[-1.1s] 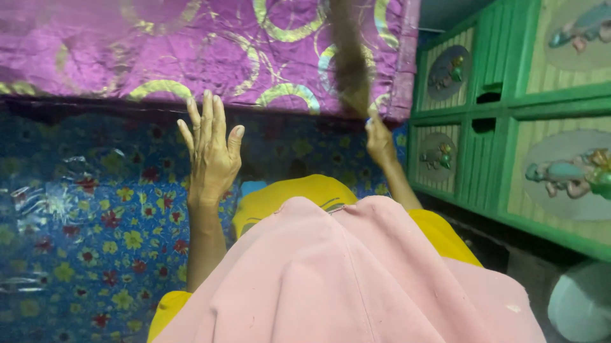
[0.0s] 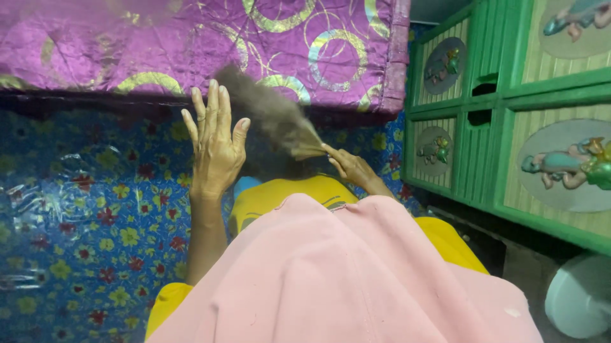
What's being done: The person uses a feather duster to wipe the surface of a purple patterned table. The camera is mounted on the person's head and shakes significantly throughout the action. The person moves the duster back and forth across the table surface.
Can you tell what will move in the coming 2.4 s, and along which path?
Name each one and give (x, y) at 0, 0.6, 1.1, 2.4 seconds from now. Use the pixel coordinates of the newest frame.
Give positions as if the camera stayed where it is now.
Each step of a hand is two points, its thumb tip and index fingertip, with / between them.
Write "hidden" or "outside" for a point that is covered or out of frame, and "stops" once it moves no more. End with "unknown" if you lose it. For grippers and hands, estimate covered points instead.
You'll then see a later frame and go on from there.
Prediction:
brown feather duster: (275, 116) (252, 72) (237, 38) (113, 31)
left hand: (247, 121)/(223, 89) (201, 115)/(174, 85) (160, 100)/(129, 71) (68, 105)/(23, 84)
right hand: (329, 159)/(323, 143) (315, 124)/(308, 106) (288, 100)/(280, 81) (196, 73)/(178, 54)

